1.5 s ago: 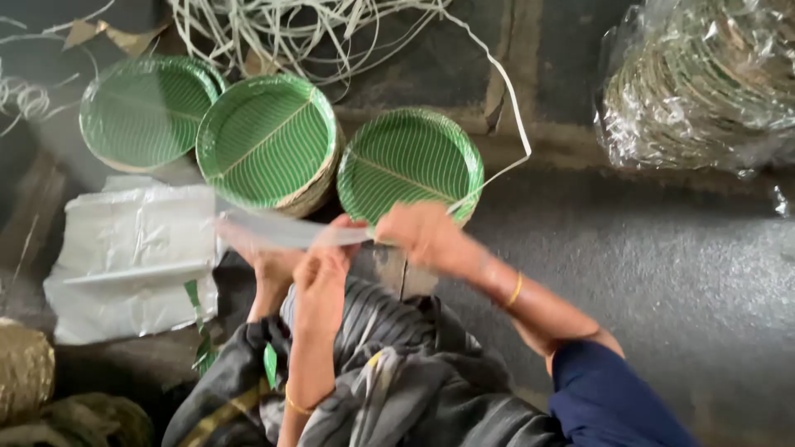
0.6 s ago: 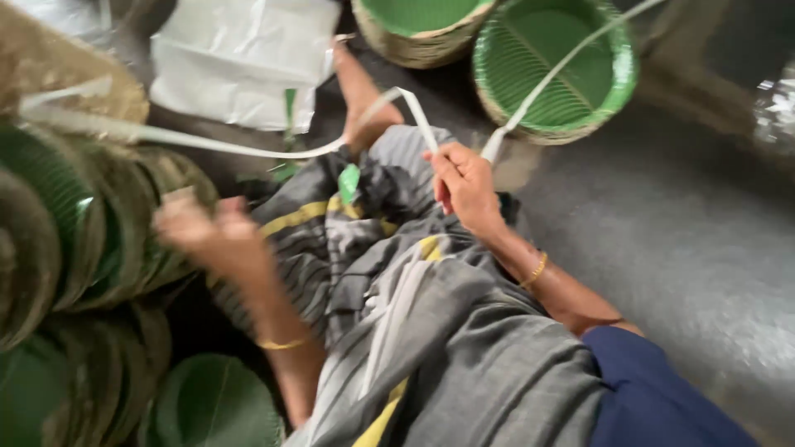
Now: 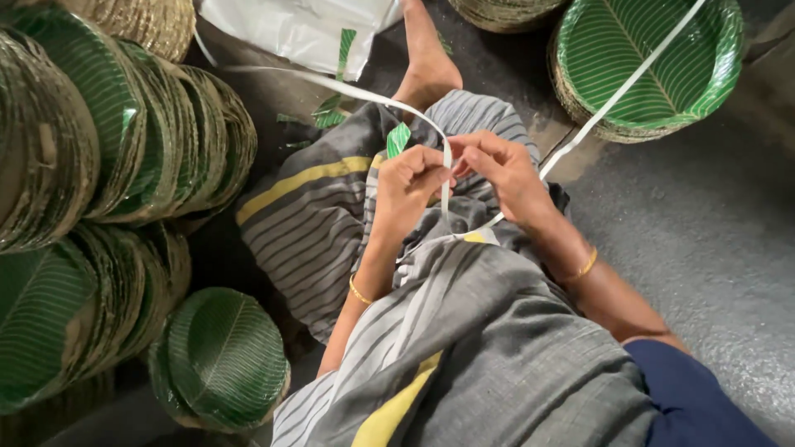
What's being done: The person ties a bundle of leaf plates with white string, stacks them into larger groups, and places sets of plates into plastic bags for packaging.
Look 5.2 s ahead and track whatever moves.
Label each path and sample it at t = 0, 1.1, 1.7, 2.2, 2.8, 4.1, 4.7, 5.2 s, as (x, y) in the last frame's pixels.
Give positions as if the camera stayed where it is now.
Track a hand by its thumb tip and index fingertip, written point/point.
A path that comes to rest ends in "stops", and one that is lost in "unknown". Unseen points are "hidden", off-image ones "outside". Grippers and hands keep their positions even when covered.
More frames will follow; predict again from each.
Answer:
white plastic strap: (447, 168) (421, 166) (422, 174) (429, 168) (421, 170) (429, 169) (418, 156) (426, 165)
left hand: (446, 168)/(448, 167) (413, 167)/(414, 159) (416, 171)/(418, 171) (423, 172)/(425, 172) (413, 164)/(416, 165) (419, 158)/(425, 161) (195, 237)/(197, 255) (279, 177)/(253, 151)
right hand: (467, 153)/(451, 146) (421, 182)/(422, 178) (428, 176)/(427, 180) (435, 178)/(441, 175) (433, 164)/(432, 168) (436, 169)/(438, 180) (620, 69)/(619, 67) unknown

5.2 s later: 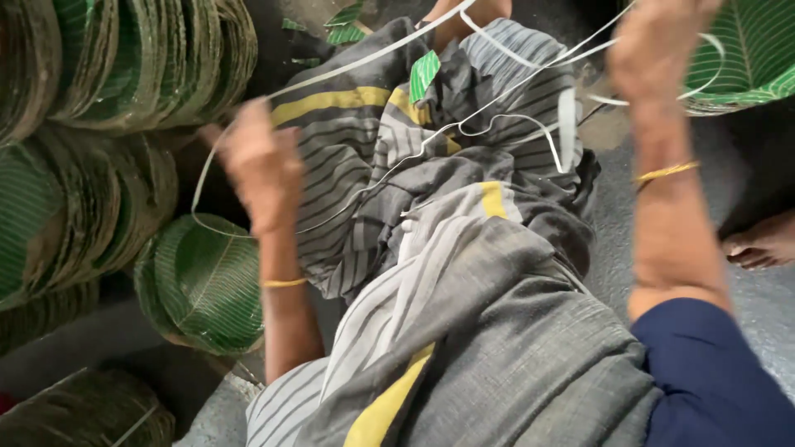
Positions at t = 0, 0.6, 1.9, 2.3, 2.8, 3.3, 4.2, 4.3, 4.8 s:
white plastic strap: (435, 134) (416, 151) (132, 45) (473, 132) outside outside stops
left hand: (273, 143)/(243, 113) (400, 173)/(389, 162) (130, 87)/(143, 79) (478, 119)/(468, 141) outside outside outside outside outside

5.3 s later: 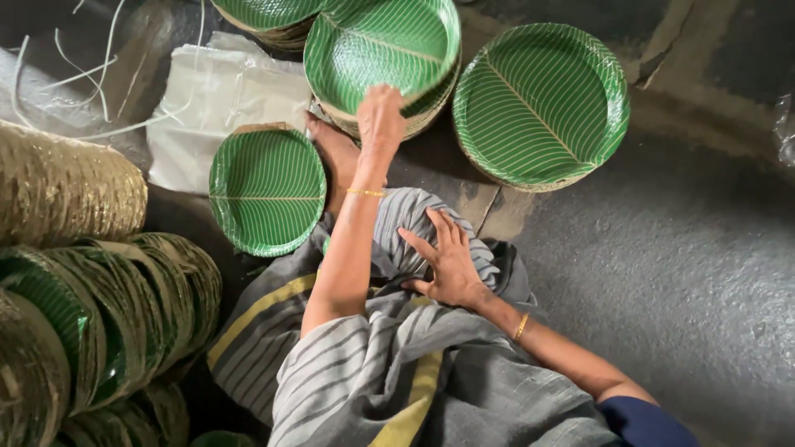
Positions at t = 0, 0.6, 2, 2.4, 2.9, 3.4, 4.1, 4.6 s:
green leaf plate with brown edge: (267, 190) (267, 190) (267, 190) (267, 190) (270, 185) (209, 205) (214, 281) (238, 216)
bunch of green leaf plates: (381, 47) (345, 265) (283, 317) (448, 227) (471, 205) (372, 260) (316, 284) (351, 280)
left hand: (391, 107)/(396, 103) (433, 259)/(425, 263) (387, 267)/(386, 260) (386, 308)/(395, 300) (280, 242)/(284, 240) (215, 250)/(223, 252) (266, 314)/(241, 331) (295, 241)/(276, 227)
right hand: (406, 288)/(400, 231) (447, 245)/(434, 162) (376, 257)/(369, 187) (669, 136)/(687, 131) (528, 255)/(559, 206) (470, 253)/(477, 187) (421, 242)/(402, 187) (453, 258)/(432, 250)

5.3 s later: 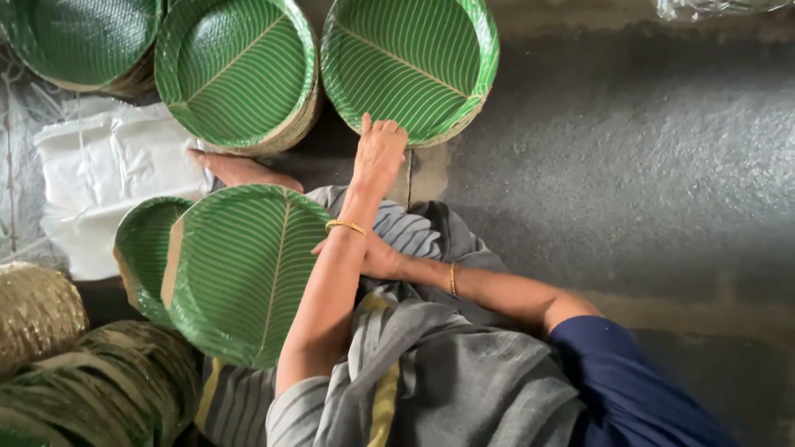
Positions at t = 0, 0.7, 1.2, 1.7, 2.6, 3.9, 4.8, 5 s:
bunch of green leaf plates: (251, 273) (258, 278) (231, 268) (230, 266) (240, 268) (253, 225) (209, 280) (193, 296)
green leaf plate: (409, 62) (230, 127) (229, 269) (231, 262) hidden hidden hidden hidden
green leaf plate: hidden (408, 67) (402, 70) (379, 43) (239, 263) hidden hidden hidden
green leaf plate: hidden hidden hidden (419, 62) (421, 67) (243, 225) hidden hidden
left hand: (398, 154)/(400, 143) (303, 195)/(285, 211) (421, 159)/(411, 149) (366, 83)/(345, 93) (425, 148)/(429, 142) (315, 321)/(314, 316) (317, 357)/(290, 337) (234, 329)/(220, 315)
right hand: (331, 267)/(318, 249) (326, 229)/(304, 238) (291, 276)/(274, 254) (303, 262)/(287, 247) (310, 262)/(294, 249) (376, 191)/(348, 197) (214, 265)/(215, 243) (201, 288)/(197, 260)

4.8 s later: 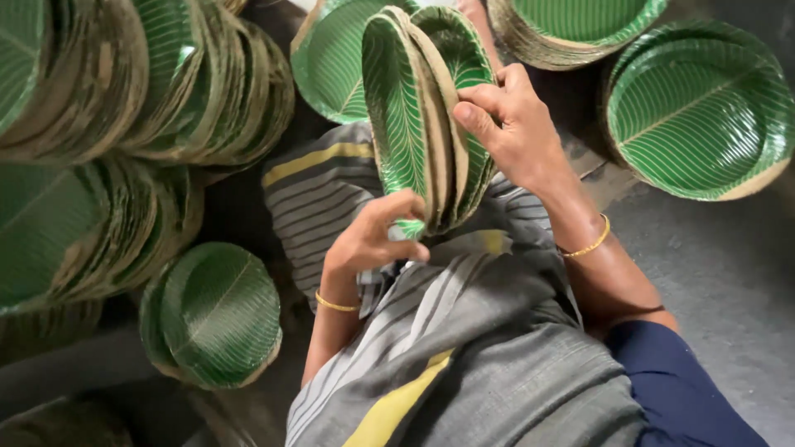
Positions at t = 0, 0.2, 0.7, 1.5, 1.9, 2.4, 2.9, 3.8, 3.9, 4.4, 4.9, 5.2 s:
bunch of green leaf plates: (429, 122) (416, 122) (417, 114) (408, 111) (404, 121) (395, 128) (406, 112) (398, 113) (403, 114) (489, 113) (530, 132) (571, 152)
left hand: (428, 256)/(426, 222) (419, 177)/(415, 156) (384, 156)/(385, 144) (402, 161)/(400, 149) (423, 173)/(412, 155) (419, 179)/(413, 161) (350, 168)/(349, 150) (403, 179)/(373, 110) (398, 181)/(390, 128) (452, 160)/(454, 126) (468, 116)/(466, 107) (500, 147)/(479, 138)
right hand: (454, 117)/(458, 100) (432, 123)/(441, 99) (419, 178)/(443, 98) (420, 181)/(437, 110) (412, 197)/(422, 119) (417, 200)/(428, 132) (435, 171)/(444, 104) (424, 188)/(448, 61) (431, 200)/(438, 78) (555, 143)/(568, 94) (597, 173)/(608, 128) (513, 151)/(561, 98)

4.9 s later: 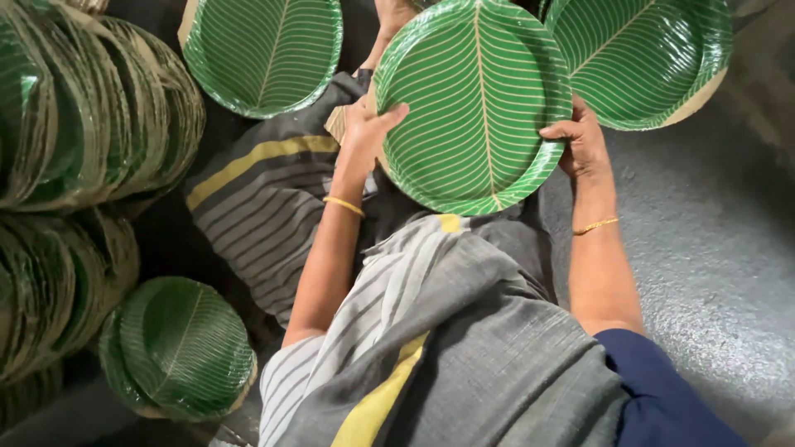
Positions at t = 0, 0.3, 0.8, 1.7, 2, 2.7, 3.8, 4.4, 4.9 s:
green leaf plate with brown edge: (263, 47) (263, 47) (263, 47) (263, 47) (263, 47) (286, 53) (174, 334) stops
bunch of green leaf plates: (472, 106) (516, 120) (495, 133) (476, 137) (488, 150) (497, 141) (474, 132) (476, 126) (469, 128)
left hand: (404, 102)/(402, 92) (444, 127)/(422, 122) (443, 87)/(436, 78) (406, 109)/(401, 111) (413, 168)/(407, 156) (341, 84)/(343, 81) (267, 53)/(263, 21) (329, 52)/(331, 45) (304, 42)/(302, 37)
right hand: (548, 135)/(551, 85) (457, 130)/(493, 66) (424, 181)/(439, 103) (428, 205)/(431, 133) (416, 179)/(429, 113) (421, 187)/(439, 112) (401, 178)/(418, 104) stops

